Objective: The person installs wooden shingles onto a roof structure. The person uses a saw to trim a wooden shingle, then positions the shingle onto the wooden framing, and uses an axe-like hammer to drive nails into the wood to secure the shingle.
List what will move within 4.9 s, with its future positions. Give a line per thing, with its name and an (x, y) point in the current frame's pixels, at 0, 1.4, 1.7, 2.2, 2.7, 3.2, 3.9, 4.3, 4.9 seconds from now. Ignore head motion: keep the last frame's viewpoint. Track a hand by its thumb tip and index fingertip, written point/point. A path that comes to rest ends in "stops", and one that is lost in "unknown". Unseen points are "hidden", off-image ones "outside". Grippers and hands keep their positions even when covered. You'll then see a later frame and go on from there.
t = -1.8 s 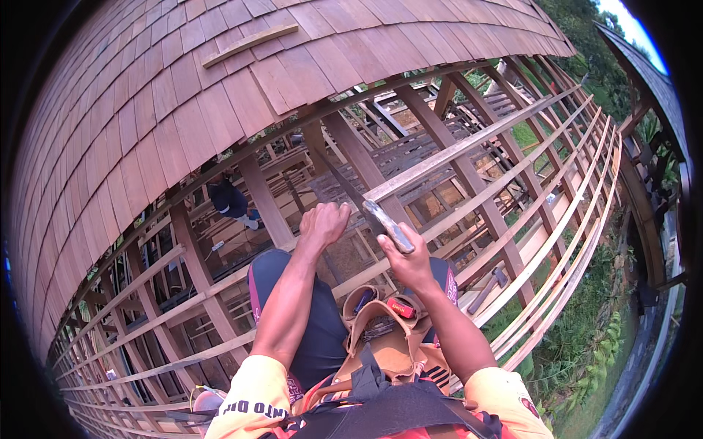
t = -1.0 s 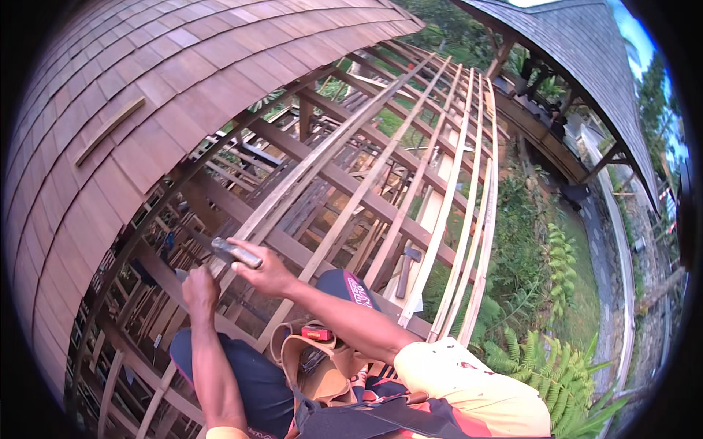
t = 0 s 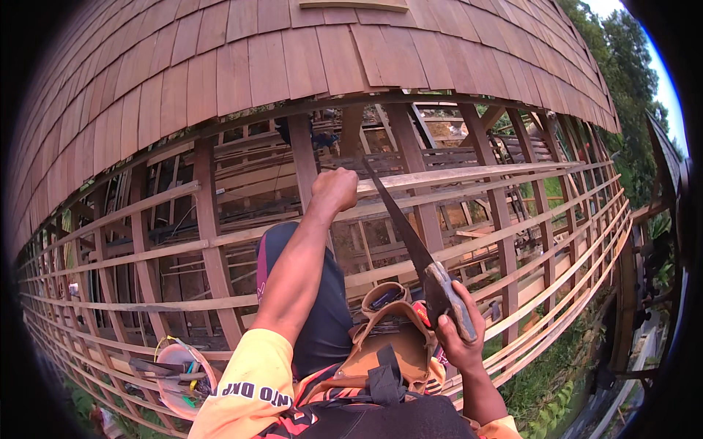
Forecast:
hand saw: (423, 258) (399, 193) (415, 246) (394, 193) (383, 199) (391, 235) (377, 189) (380, 192) (402, 252)
long wooden batten: (472, 172) (482, 179) (477, 175) (469, 178) (465, 177) (456, 172) (481, 174) (482, 175) (451, 168)
left hand: (344, 192)/(347, 190) (368, 201)/(371, 198) (350, 195)/(352, 189) (359, 202)/(361, 196) (352, 213)/(354, 205) (337, 202)/(333, 195) (350, 208)/(349, 201) (353, 208)/(351, 200) (331, 197)/(330, 191)
right hand: (441, 313)/(451, 279) (417, 222)/(423, 198) (437, 298)/(451, 264) (409, 232)/(418, 208) (403, 229)/(412, 201) (412, 281)/(421, 250) (389, 215)/(397, 193) (393, 223)/(402, 199) (428, 297)/(436, 262)

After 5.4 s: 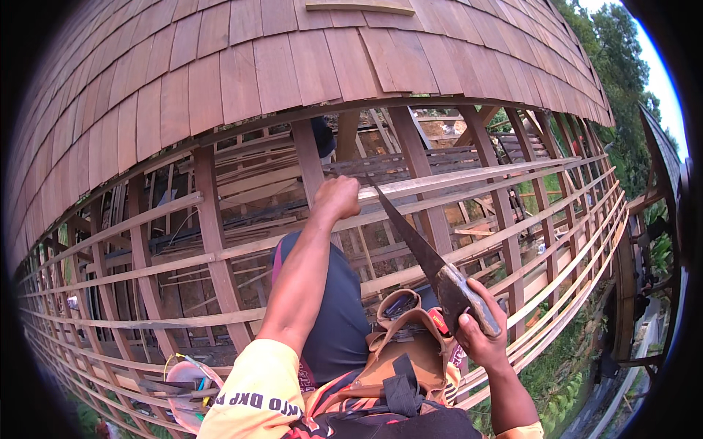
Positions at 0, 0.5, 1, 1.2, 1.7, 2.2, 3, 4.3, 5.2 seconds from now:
hand saw: (434, 267) (413, 231) (412, 200) (457, 237) (450, 231) (429, 216) (399, 215) (470, 230) (389, 204)
long wooden batten: (472, 175) (475, 178) (477, 176) (467, 175) (446, 176) (459, 184) (481, 177) (476, 211) hidden
left hand: (347, 205)/(348, 199) (354, 212)/(356, 204) (374, 213)/(376, 208) (373, 193)/(375, 189) (371, 201)/(372, 194) (380, 209)/(382, 204) (354, 212)/(356, 209) (232, 245)/(235, 245) (283, 436)/outside
right hand: (461, 309)/(466, 275) (430, 258)/(435, 231) (426, 233)/(431, 212) (472, 284)/(480, 252) (466, 267)/(468, 245) (453, 257)/(454, 238) (410, 249)/(416, 226) (479, 275)/(491, 253) (421, 269)/(419, 231)

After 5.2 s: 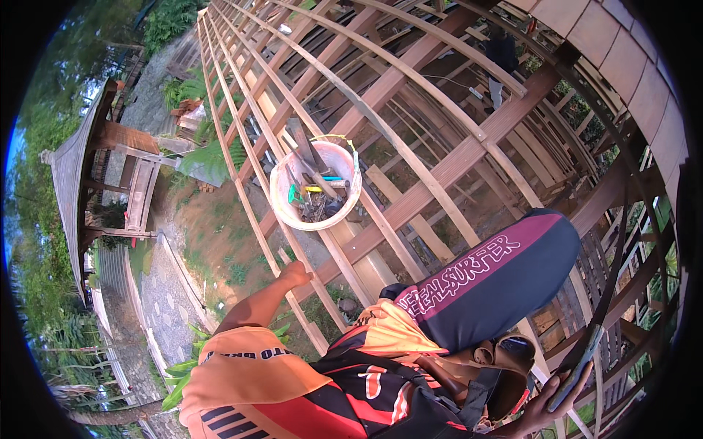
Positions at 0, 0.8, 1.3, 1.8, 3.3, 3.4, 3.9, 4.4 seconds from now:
hand saw: (599, 313) (448, 129) (423, 136) (298, 142) (300, 172) stops
long wooden batten: hidden hidden hidden hidden (565, 402) (565, 405) (586, 381) (607, 348)
axe-like hammer: hidden hidden hidden hidden (474, 417) (473, 420) (494, 420) (543, 399)
left hand: (312, 274)/(301, 276) (444, 134)/(451, 132) (418, 131)/(419, 134) (303, 148)/(294, 146) (501, 349)/(510, 328) (494, 347)/(504, 330) (541, 300)/(540, 295) (576, 239)/(572, 238)
right hand: (562, 379)/(590, 362) (504, 324)/(555, 281) (559, 351)/(585, 332) (570, 350)/(588, 338) (474, 409)/(471, 408) (478, 414)/(475, 412) (478, 412)/(483, 413) (517, 398)/(530, 401)

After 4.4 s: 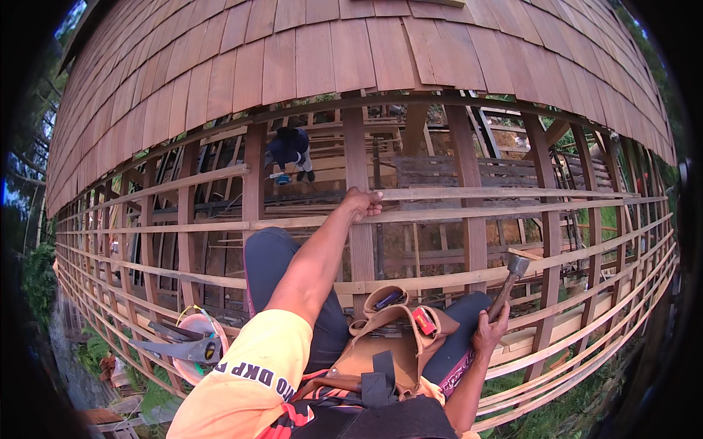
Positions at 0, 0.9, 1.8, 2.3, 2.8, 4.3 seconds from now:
long wooden batten: (511, 192) (448, 177) (425, 192) (441, 182) stops
axe-like hammer: (507, 285) hidden (490, 269) (494, 273) (504, 303) (494, 279)
left hand: (379, 194)/(379, 196) (278, 180)/(278, 178) (257, 198)/(277, 190) (249, 194)/(257, 205) (360, 307)/(364, 302) (400, 324)/(398, 328)

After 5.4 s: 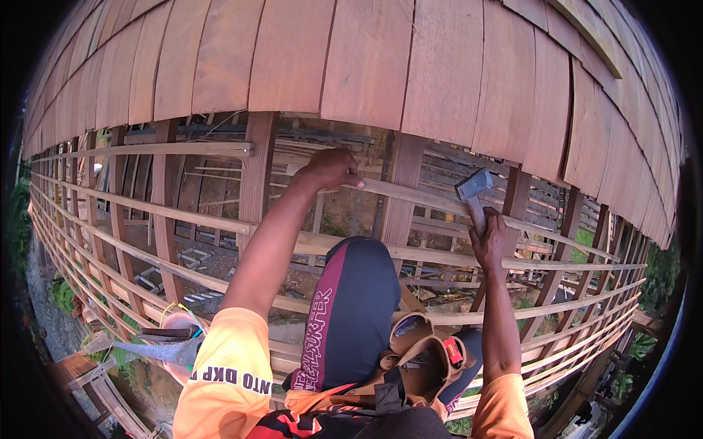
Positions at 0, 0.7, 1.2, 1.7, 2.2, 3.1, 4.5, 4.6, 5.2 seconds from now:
long wooden batten: (461, 209) (415, 179) (412, 177) stops
axe-like hammer: (476, 203) (454, 170) (456, 167) (453, 167) (452, 165) (452, 167) (340, 167) (332, 168) (303, 157)
metal nail: hidden hidden hidden hidden (316, 289) (248, 154) (274, 148) stops
left hand: (357, 191)/(351, 177) (325, 169)/(321, 148) (324, 169)/(319, 150) (302, 240)/(301, 234) (315, 281)/(320, 270) (248, 151)/(255, 148) (274, 152)/(270, 146) stops
right hand: (473, 229)/(485, 214) (456, 196)/(468, 186) (456, 196)/(467, 182) (457, 193)/(467, 181) (455, 194)/(466, 180) (455, 195)/(465, 180) (342, 196)/(357, 177) (325, 189)/(341, 173) (306, 181)/(313, 161)

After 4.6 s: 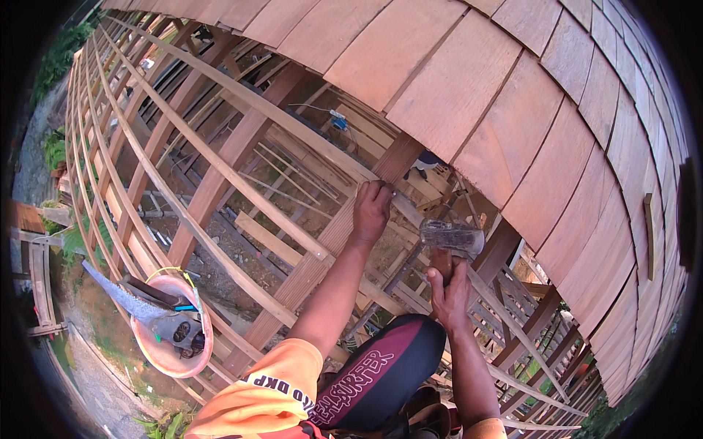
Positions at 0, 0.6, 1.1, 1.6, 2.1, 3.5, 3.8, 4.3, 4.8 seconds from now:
long wooden batten: (480, 285) (480, 285) (480, 285) (480, 285) (459, 272) (476, 272) (468, 264) (472, 266) (451, 245)
axe-like hammer: (446, 252) (414, 220) (407, 211) (437, 239) (494, 313) (427, 235) (405, 208) (446, 236) (473, 286)
left hand: (388, 196)/(391, 190) (385, 198)/(387, 191) (385, 198)/(388, 191) (386, 198)/(387, 190) (381, 201)/(383, 189) (373, 196)/(385, 182) (372, 197)/(387, 182) (375, 196)/(389, 180) (378, 197)/(393, 178)
right hand: (432, 267)/(449, 259) (406, 243)/(419, 229) (408, 239)/(418, 227) (427, 260)/(439, 251) (495, 328)/(509, 318) (418, 263)/(427, 249) (407, 236)/(416, 224) (411, 247)/(421, 234) (428, 269)/(427, 248)

